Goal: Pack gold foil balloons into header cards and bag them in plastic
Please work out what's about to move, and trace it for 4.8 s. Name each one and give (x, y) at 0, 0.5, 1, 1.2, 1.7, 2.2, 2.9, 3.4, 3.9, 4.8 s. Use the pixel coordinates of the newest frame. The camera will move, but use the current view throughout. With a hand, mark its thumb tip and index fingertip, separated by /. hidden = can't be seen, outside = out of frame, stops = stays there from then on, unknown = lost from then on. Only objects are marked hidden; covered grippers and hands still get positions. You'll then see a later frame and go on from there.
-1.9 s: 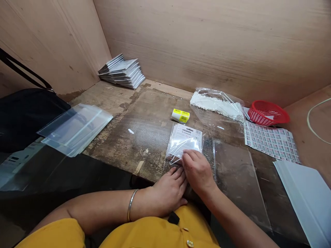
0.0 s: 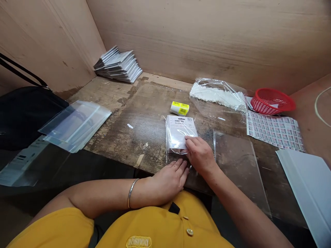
left hand: (184, 182)/(189, 170) (186, 187)/(189, 170) (185, 177)/(188, 166) (174, 163)/(183, 147) (181, 167)/(184, 148) (170, 156)/(176, 152) (165, 165)/(173, 164) (165, 169)/(172, 166) (168, 170)/(168, 171) (160, 175)/(170, 171)
right hand: (185, 150)/(182, 148) (185, 149)/(182, 146) (196, 158)/(196, 144) (201, 161)/(195, 149) (194, 165)/(192, 154) (190, 161)/(185, 150) (191, 162)/(186, 153) (181, 171)/(178, 173) (175, 174)/(176, 172) (172, 179)/(168, 177)

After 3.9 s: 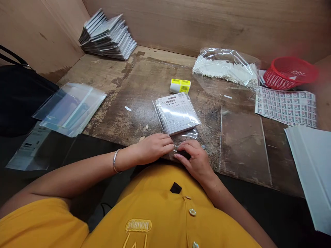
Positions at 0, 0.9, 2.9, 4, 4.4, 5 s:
clear plastic bag of balloon cards: (177, 115) (176, 116) (181, 119) (180, 119) stops
left hand: (169, 150)/(169, 151) (162, 155)/(171, 151) (166, 145)/(169, 148) (165, 140)/(169, 140) (165, 129)/(164, 134) (162, 122)/(161, 120)
right hand: (177, 153)/(178, 152) (173, 158)/(169, 156) unknown

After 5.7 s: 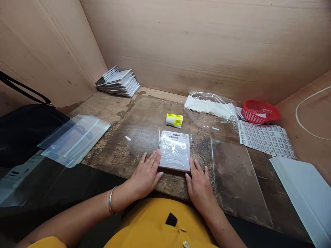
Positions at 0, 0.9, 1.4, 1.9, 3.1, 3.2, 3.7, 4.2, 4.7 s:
clear plastic bag of balloon cards: (175, 151) (177, 159) (177, 159) (177, 159) (177, 159) (177, 159) (177, 159) (177, 159) (180, 157)
yellow barcode sticker: hidden hidden (179, 121) (178, 122) (177, 121) (177, 121) (178, 120) (180, 118) (192, 148)
left hand: (159, 173)/(161, 156) (172, 117)/(173, 117) (175, 119)/(177, 118) (177, 117)/(178, 119) (176, 118)/(178, 118) (176, 118)/(178, 118) (176, 117)/(178, 118) (176, 118)/(179, 117) (170, 163)/(176, 160)
right hand: (189, 175)/(187, 160) (180, 119)/(186, 116) (181, 120)/(183, 115) (181, 118)/(179, 121) (180, 119)/(178, 118) (180, 120)/(178, 119) (179, 120)/(178, 118) (180, 122)/(178, 124) (197, 144)/(198, 147)

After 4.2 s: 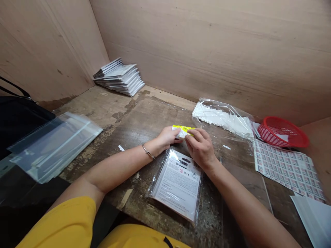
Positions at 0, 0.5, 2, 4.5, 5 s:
clear plastic bag of balloon cards: (176, 184) (181, 181) (182, 177) outside hidden
yellow barcode sticker: (187, 132) (200, 178) (177, 187) hidden hidden
left hand: (182, 129)/(185, 129) (169, 197)/(178, 193) (167, 207)/(173, 201) outside outside
right hand: (187, 137)/(184, 140) (208, 175)/(208, 178) (182, 183)/(185, 190) unknown

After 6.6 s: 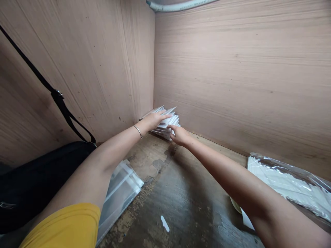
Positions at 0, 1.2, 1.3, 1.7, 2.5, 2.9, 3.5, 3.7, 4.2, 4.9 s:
bunch of gold C balloon cards: (163, 113) (164, 114) (164, 116) (165, 115) (169, 103) (222, 213) outside outside outside outside
left hand: (161, 122)/(169, 118) (163, 122)/(170, 120) (164, 125)/(169, 122) (162, 125)/(169, 122) (165, 107)/(172, 101) (203, 235)/(193, 201) outside/(197, 239) outside unknown
right hand: (172, 134)/(166, 128) (170, 138)/(167, 126) (170, 137)/(167, 126) (171, 138)/(167, 126) (172, 124)/(177, 118) (226, 207)/(215, 190) outside outside outside outside

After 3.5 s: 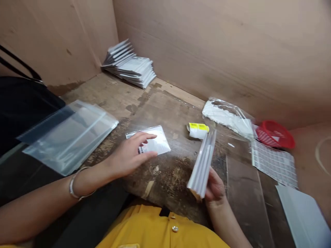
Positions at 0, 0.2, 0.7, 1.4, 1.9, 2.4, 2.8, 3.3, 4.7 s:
bunch of gold C balloon cards: (202, 164) (200, 174) (190, 183) (189, 183) (190, 178) (196, 179) (194, 163) stops
single gold C balloon card: (151, 141) (151, 141) (151, 141) (151, 141) (151, 141) (153, 142) (172, 139) (188, 118) hidden
white balloon header card: hidden hidden hidden hidden hidden hidden hidden (142, 64) (186, 98)
left hand: (159, 155)/(160, 140) (179, 158)/(179, 153) (198, 182)/(204, 175) (189, 178)/(192, 164) (187, 171)/(186, 159) (148, 147)/(145, 130) (168, 119)/(164, 122) (142, 71)/(135, 60) (181, 107)/(185, 100)
right hand: (207, 168)/(202, 167) (205, 171)/(196, 169) (201, 179)/(187, 171) (200, 179)/(187, 169) (198, 177)/(188, 168) (207, 179)/(213, 172) (184, 139)/(173, 130) (188, 114)/(182, 116) unknown

